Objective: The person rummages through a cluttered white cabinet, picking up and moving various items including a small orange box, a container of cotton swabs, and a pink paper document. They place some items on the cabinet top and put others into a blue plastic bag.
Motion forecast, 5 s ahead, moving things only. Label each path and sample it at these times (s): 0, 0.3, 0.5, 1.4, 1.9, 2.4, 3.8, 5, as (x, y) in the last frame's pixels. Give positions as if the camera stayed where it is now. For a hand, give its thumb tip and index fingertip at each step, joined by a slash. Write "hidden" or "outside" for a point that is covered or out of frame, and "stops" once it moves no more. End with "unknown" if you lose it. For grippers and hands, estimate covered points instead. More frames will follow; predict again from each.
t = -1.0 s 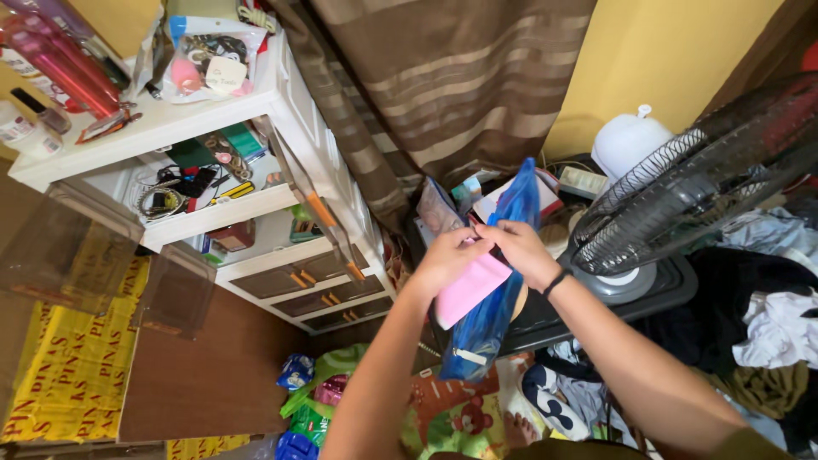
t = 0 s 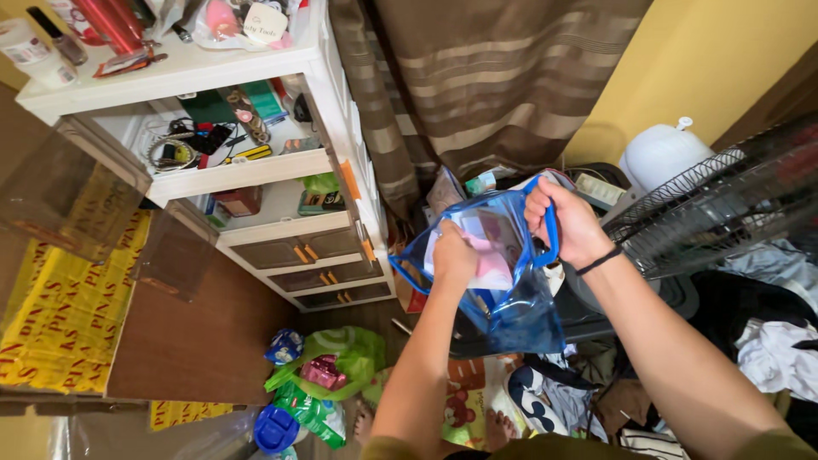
blue translucent plastic bag: (498, 275) (499, 270) (500, 267) (498, 259) (514, 251) (482, 234) (440, 271) (463, 269)
pink paper document: (486, 259) (456, 262) (465, 265) hidden hidden hidden hidden hidden
left hand: (461, 241)/(454, 231) (436, 235)/(430, 221) (441, 236)/(437, 225) (476, 270)/(443, 272) (478, 262)/(468, 257) (454, 210)/(450, 206) (390, 237)/(387, 232) (366, 288)/(363, 280)
right hand: (542, 179)/(548, 205) (538, 174)/(545, 201) (540, 169)/(547, 197) (561, 159)/(560, 186) (585, 161)/(579, 186) (546, 183)/(545, 204) (529, 251)/(494, 223) (474, 230)/(478, 221)

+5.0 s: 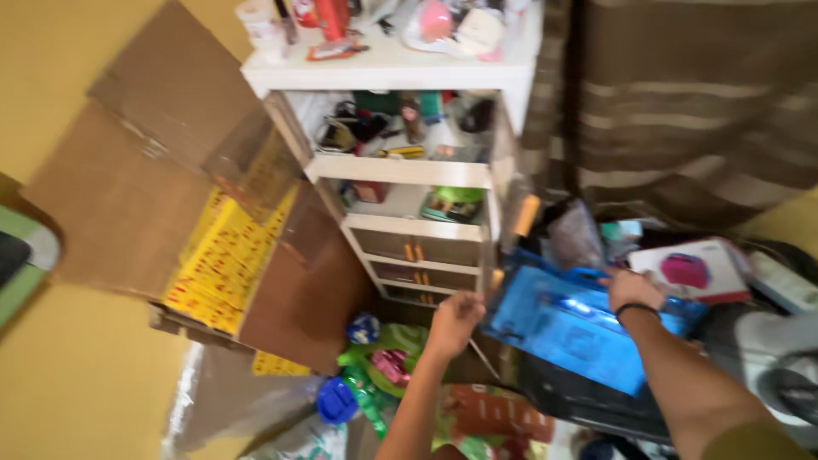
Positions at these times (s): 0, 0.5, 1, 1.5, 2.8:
blue translucent plastic bag: (582, 322) (601, 317) stops
left hand: (481, 312)/(479, 302) (419, 232)/(417, 237) (422, 222)/(422, 220) (419, 222)/(421, 218) (374, 163)/(377, 153)
right hand: (602, 282)/(608, 273) (530, 319)/(542, 310) (459, 289)/(456, 289) (502, 156)/(511, 159) (454, 154)/(453, 163)

